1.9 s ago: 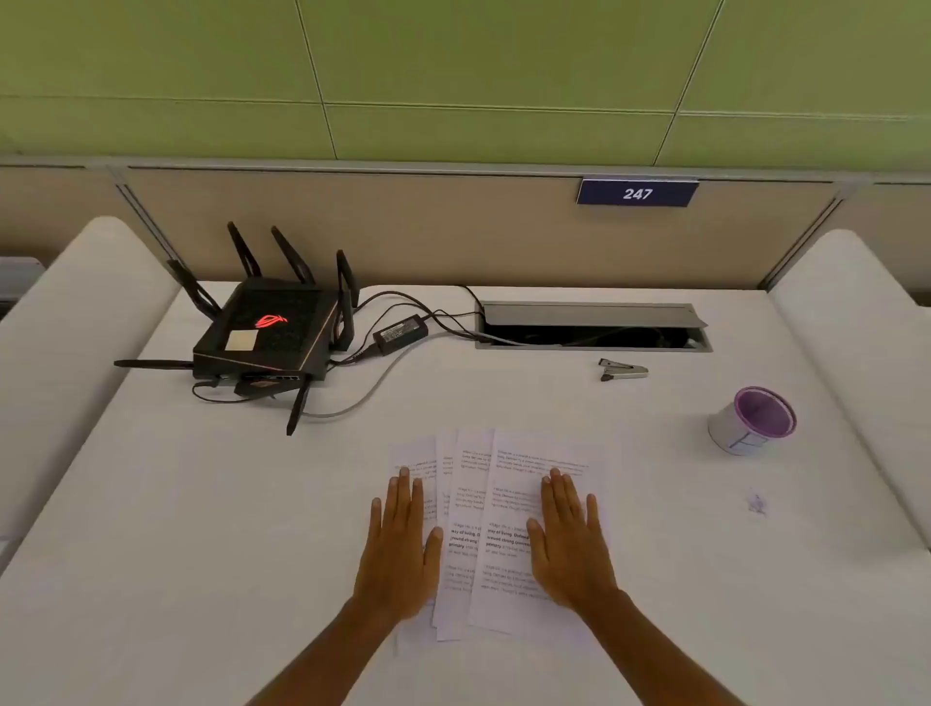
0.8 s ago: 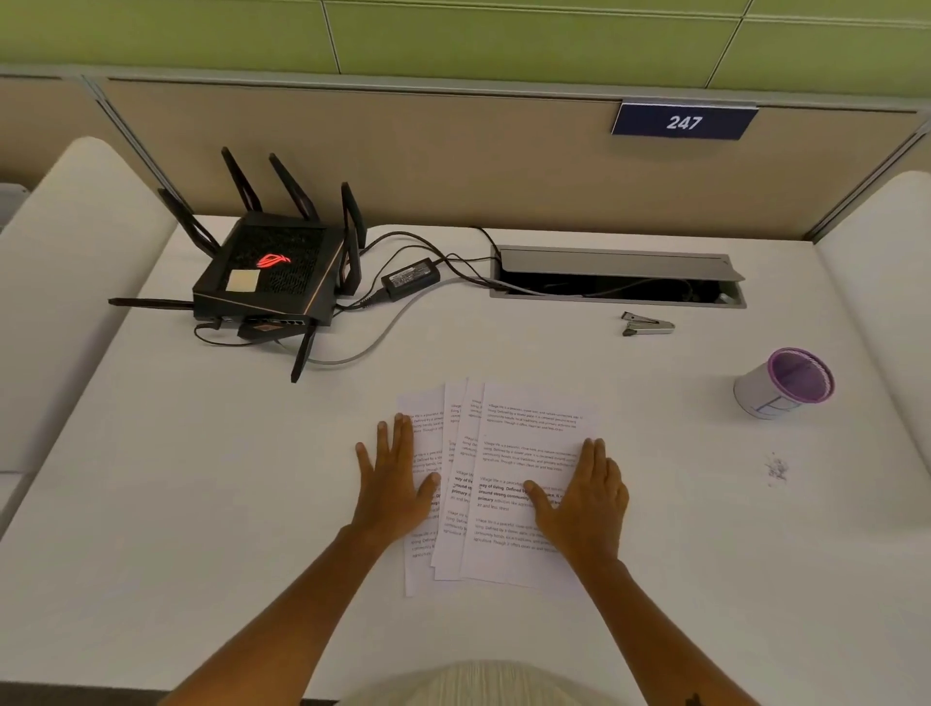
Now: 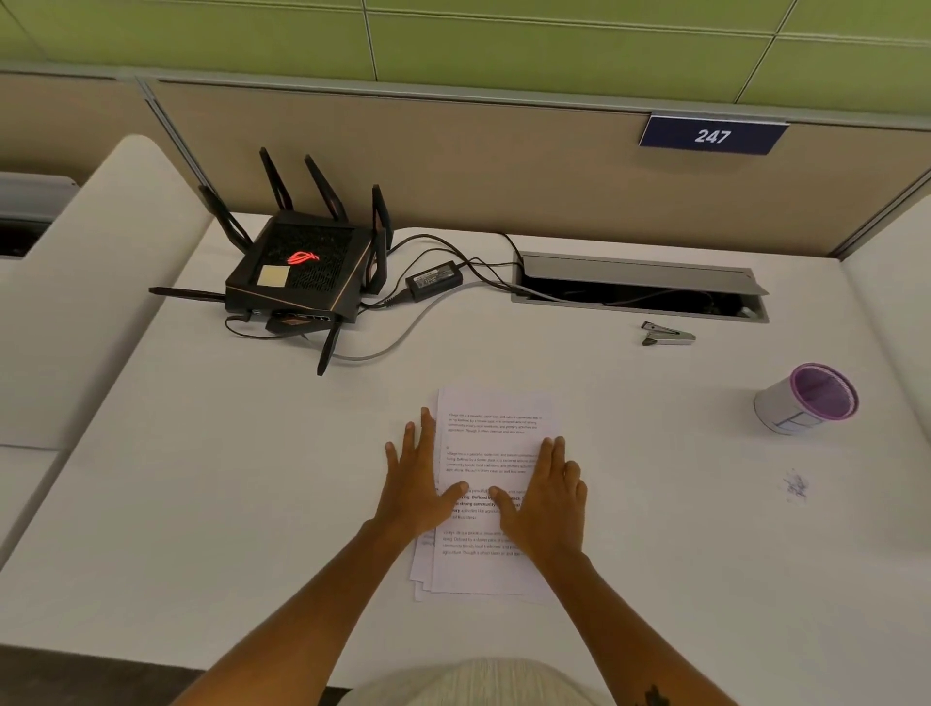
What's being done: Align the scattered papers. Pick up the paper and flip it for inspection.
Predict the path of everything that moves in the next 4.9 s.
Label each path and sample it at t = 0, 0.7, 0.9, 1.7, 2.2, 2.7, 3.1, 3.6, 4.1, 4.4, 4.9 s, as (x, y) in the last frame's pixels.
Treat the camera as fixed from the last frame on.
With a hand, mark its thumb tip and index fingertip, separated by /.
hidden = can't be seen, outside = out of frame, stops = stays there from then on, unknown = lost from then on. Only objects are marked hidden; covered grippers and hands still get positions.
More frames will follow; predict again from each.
stack of printed papers: (492, 489) (491, 491) (494, 482) (528, 391) (521, 410) (517, 419) (494, 416) (469, 424) (498, 450) (502, 429) (511, 443)
left hand: (472, 478)/(427, 412) (448, 469)/(435, 443) (446, 462)/(433, 431) (466, 399)/(448, 373) (480, 422)/(437, 387) (479, 438)/(453, 411) (448, 433)/(451, 428) (457, 455)/(445, 430) (414, 438)/(408, 420) (431, 435)/(416, 419) (445, 457)/(437, 446)
right hand: (492, 485)/(553, 442) (507, 483)/(562, 439) (533, 464)/(580, 434) (580, 409)/(596, 382) (560, 431)/(587, 400) (547, 453)/(564, 424) (555, 462)/(558, 453) (540, 472)/(544, 453) (588, 456)/(585, 443) (599, 451)/(599, 437) (584, 473)/(589, 458)

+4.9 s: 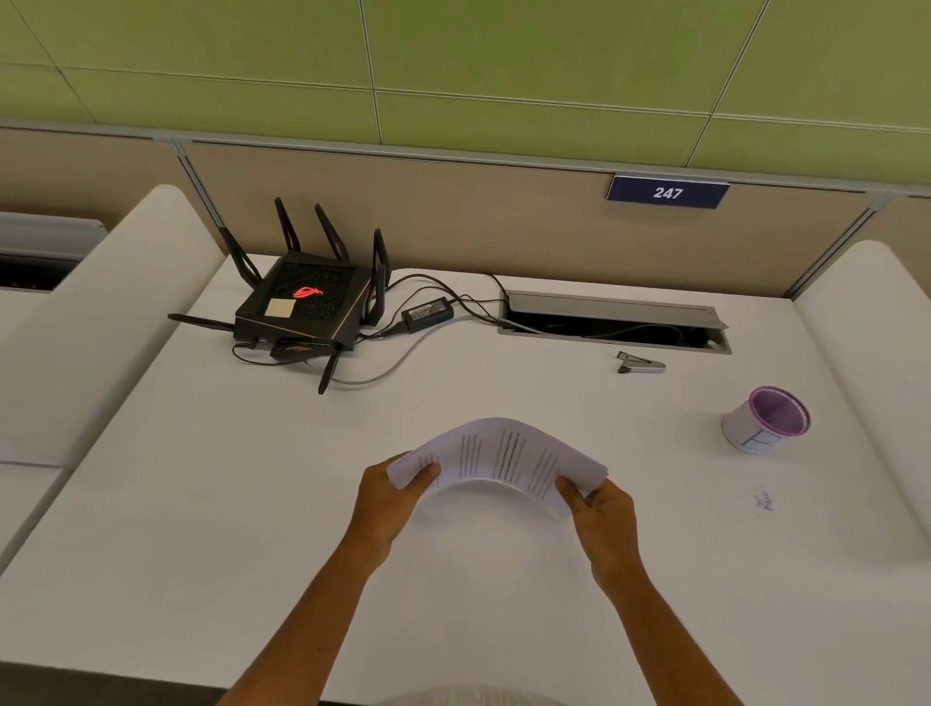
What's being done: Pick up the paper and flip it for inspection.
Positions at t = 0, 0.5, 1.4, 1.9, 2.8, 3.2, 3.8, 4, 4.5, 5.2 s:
stack of printed papers: (496, 453) (465, 445) (490, 454) (494, 444) (467, 422) (453, 428) (480, 463) (490, 453) (495, 471) (503, 507)
left hand: (435, 464)/(428, 454) (406, 456)/(400, 451) (438, 462)/(431, 442) (454, 434)/(439, 411) (433, 432)/(425, 421) (434, 449)/(422, 429) (411, 447)/(402, 435) (417, 456)/(409, 447) (423, 485)/(415, 470) (418, 488)/(391, 452)
right hand: (563, 480)/(567, 466) (557, 480)/(554, 463) (542, 456)/(539, 438) (546, 456)/(541, 435) (543, 468)/(542, 459) (532, 473)/(532, 458) (566, 451)/(563, 441) (574, 459)/(572, 447) (563, 489)/(564, 476) (552, 440)/(553, 451)

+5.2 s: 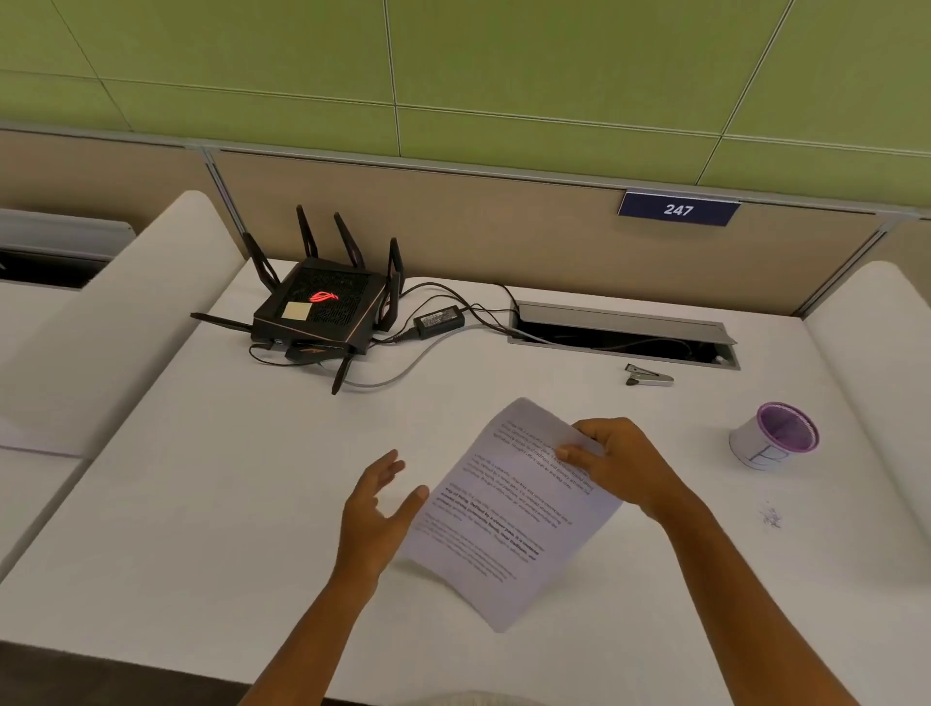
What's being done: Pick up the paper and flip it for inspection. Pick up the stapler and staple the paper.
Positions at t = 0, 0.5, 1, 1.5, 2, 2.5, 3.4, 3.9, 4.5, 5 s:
stack of printed papers: (509, 509) (519, 550) (516, 545) (513, 518) (510, 509) (514, 510) (509, 540) (496, 565) (489, 576) (486, 581)
small metal stapler: (649, 377) (649, 377) (649, 377) (649, 377) (649, 377) (639, 375) (540, 413) (507, 442) (500, 456) (498, 463)
left hand: (426, 488)/(400, 452) (479, 466)/(483, 477) (478, 454)/(485, 467) (474, 444)/(486, 452) (477, 438)/(487, 447) (480, 441)/(491, 449) (480, 455)/(487, 463) (483, 473)/(490, 481) (480, 478)/(481, 492) (478, 482)/(479, 495)
right hand: (559, 446)/(560, 456) (535, 468)/(541, 472) (534, 463)/(540, 461) (586, 411)/(587, 406) (628, 395)/(640, 358) (630, 386)/(635, 368) (527, 427)/(519, 409) (493, 461)/(486, 441) (490, 479)/(485, 455) (491, 488)/(487, 464)

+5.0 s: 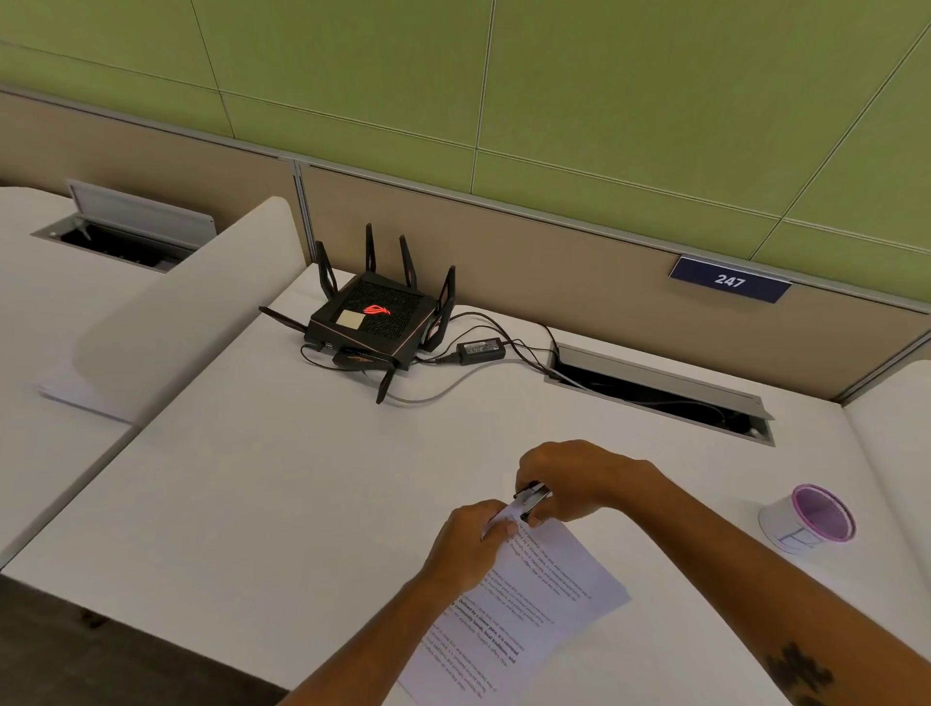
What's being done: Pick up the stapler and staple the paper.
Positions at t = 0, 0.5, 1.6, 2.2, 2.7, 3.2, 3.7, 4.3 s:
stack of printed papers: (506, 614) (504, 619) (510, 619) (506, 596) (507, 563) (535, 556) (546, 549) (536, 542)
small metal stapler: (534, 496) (534, 500) (534, 497) (554, 446) (543, 519) (554, 519) (603, 497) (605, 488)
left hand: (510, 512)/(508, 525) (513, 517)/(514, 527) (543, 510)/(536, 516) (511, 496)/(507, 480) (494, 464)/(500, 463) (521, 450)/(517, 436) (525, 440)/(514, 397) (551, 449)/(508, 370)
right hand: (525, 520)/(522, 496) (529, 521)/(526, 504) (543, 496)/(537, 497) (541, 474)/(536, 433) (504, 526)/(524, 496) (530, 509)/(537, 480) (560, 483)/(551, 477) (561, 469)/(553, 463)

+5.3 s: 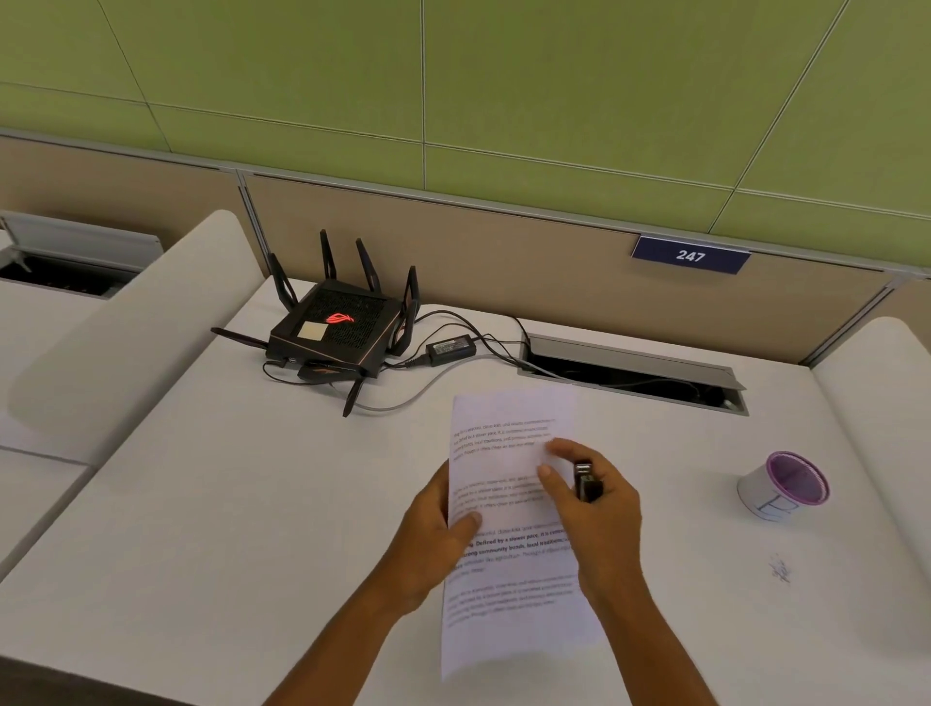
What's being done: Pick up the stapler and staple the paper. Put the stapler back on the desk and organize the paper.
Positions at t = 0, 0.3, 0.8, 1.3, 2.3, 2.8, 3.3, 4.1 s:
stack of printed papers: (516, 527) (494, 502) (491, 466) (490, 445) (485, 440) stops
small metal stapler: (586, 480) (591, 504) (575, 480) (557, 450) (551, 448) (596, 438) (634, 413) (632, 409)
left hand: (479, 512)/(481, 471) (459, 491)/(460, 451) (457, 460)/(442, 425) (458, 439)/(447, 408) (449, 436)/(437, 409) (479, 490)/(462, 454) (491, 504)/(470, 474) (496, 495)/(476, 462)
right hand: (546, 466)/(556, 445) (554, 493)/(560, 483) (547, 475)/(552, 469) (531, 449)/(540, 446) (531, 451)/(539, 448) (588, 447)/(593, 430) (641, 428)/(631, 409) (638, 420)/(629, 399)

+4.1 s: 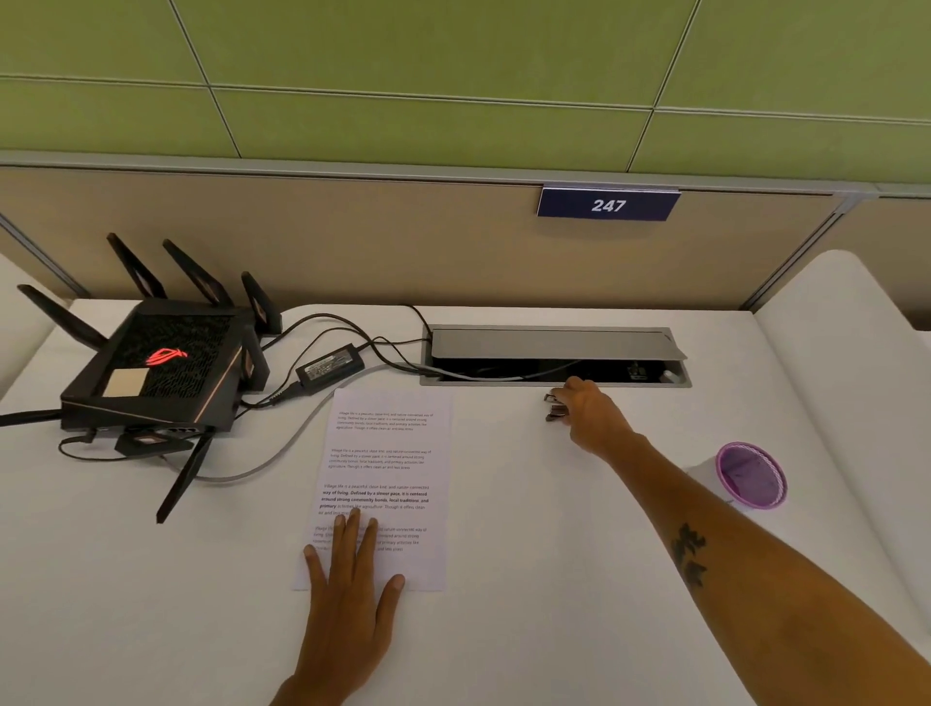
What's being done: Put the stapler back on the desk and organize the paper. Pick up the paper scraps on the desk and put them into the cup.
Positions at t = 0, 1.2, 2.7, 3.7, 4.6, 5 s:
small metal stapler: (560, 406) (580, 417) stops
left hand: (395, 573)/(372, 523) (600, 612)/(567, 544) (625, 616)/(595, 550) stops
right hand: (568, 420)/(557, 394) (738, 606)/(759, 557) (693, 619)/(730, 569) (734, 605)/(711, 567) (756, 614)/(729, 594) (769, 578)/(770, 570)

